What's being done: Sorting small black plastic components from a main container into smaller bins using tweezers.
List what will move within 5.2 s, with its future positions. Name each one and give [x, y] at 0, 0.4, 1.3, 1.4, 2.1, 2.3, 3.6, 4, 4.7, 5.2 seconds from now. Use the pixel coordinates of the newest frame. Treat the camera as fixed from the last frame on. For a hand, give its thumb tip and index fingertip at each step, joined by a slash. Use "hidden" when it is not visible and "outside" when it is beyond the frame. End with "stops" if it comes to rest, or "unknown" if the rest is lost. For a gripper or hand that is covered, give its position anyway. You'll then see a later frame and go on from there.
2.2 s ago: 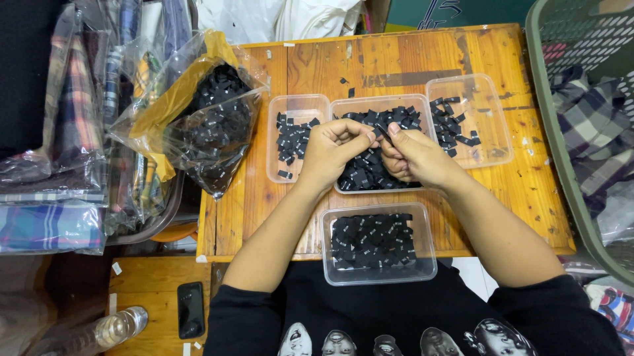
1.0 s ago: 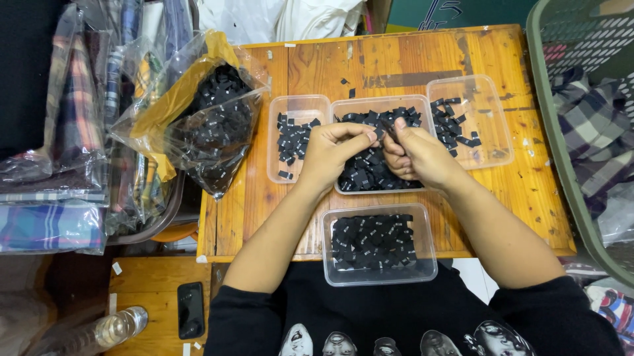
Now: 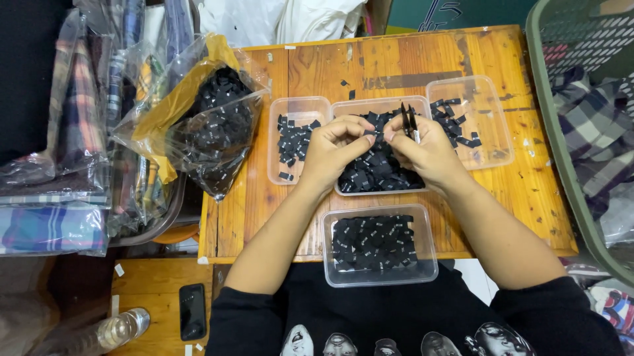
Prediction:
black thread snips (tweezer-like tool): [410, 124] [412, 124] [413, 120] [415, 115] [390, 142] [388, 140] stops
left hand: [375, 139]/[371, 136] [374, 134]/[374, 133] [382, 129]/[380, 122] [382, 130]/[381, 123] [373, 129]/[374, 125] stops
right hand: [385, 134]/[384, 132] [389, 130]/[386, 130] [388, 129]/[387, 126] [390, 128]/[389, 126] [390, 122]/[389, 159] [390, 121]/[392, 159] [388, 123]/[398, 158] stops

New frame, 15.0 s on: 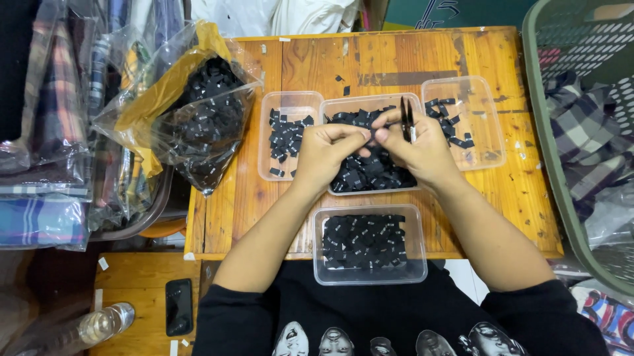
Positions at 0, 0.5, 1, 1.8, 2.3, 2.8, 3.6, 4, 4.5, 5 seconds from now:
black thread snips (tweezer-like tool): [408, 120] [408, 117] [407, 116] [403, 129] [385, 137] [383, 136] [382, 136] [381, 135] [389, 132] [390, 131]
small black fabric label: [372, 137] [376, 139] [370, 138] [366, 130] [370, 131] [370, 132] [371, 133] [371, 134] [352, 123] hidden
left hand: [366, 136]/[371, 128] [373, 136]/[375, 132] [364, 132]/[369, 130] [361, 126]/[363, 121] [364, 125]/[365, 120] [364, 127]/[366, 122] [365, 128]/[366, 125] [365, 128]/[366, 125] [348, 119]/[349, 115] [291, 122]/[291, 122]
right hand: [376, 130]/[376, 125] [379, 127]/[379, 125] [379, 125]/[380, 128] [410, 107]/[380, 139] [390, 116]/[381, 155] [389, 115]/[387, 154] [389, 116]/[390, 155] [388, 116]/[391, 155] [397, 112]/[393, 152] [399, 113]/[392, 154]

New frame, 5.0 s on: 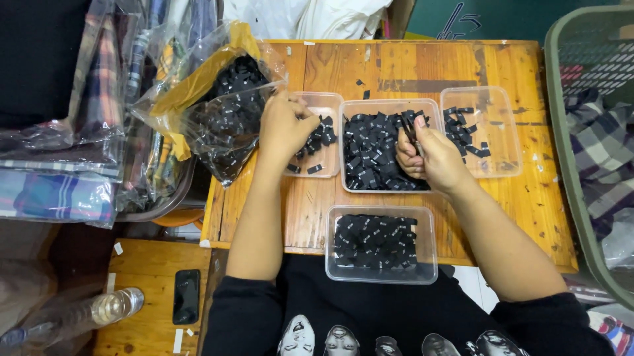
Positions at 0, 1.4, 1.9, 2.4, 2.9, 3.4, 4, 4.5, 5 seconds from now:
black thread snips (tweezer-like tool): [410, 133] [414, 134] [422, 127] [428, 122] [428, 122] [407, 141] [401, 140] stops
small black fabric label: hidden hidden [374, 143] [385, 137] [394, 135] [390, 128] [391, 132] stops
left hand: [314, 120]/[314, 120] [361, 166]/[361, 149] [374, 153]/[373, 149] [383, 141]/[386, 138] [389, 139]/[388, 138] [388, 131]/[386, 131] stops
right hand: [420, 116]/[411, 155] [423, 115]/[411, 154] [435, 108]/[408, 142] [401, 131]/[401, 127] [401, 132]/[401, 129] [415, 122]/[393, 158] [408, 122]/[401, 160] [408, 121]/[405, 159] [407, 123]/[407, 159]

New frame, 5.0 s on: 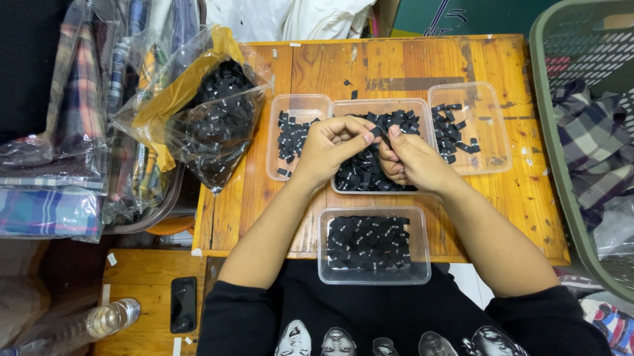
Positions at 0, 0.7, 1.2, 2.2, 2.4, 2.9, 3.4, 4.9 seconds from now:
black thread snips (tweezer-like tool): [385, 138] [385, 139] [384, 139] [383, 140] [384, 139] [383, 140] [404, 132] [416, 116]
right hand: [393, 122]/[394, 159] [391, 122]/[394, 160] [392, 123]/[395, 160] [389, 126]/[394, 161] [391, 125]/[397, 161] [389, 125]/[395, 161] [411, 113]/[396, 148] [404, 117]/[390, 129]

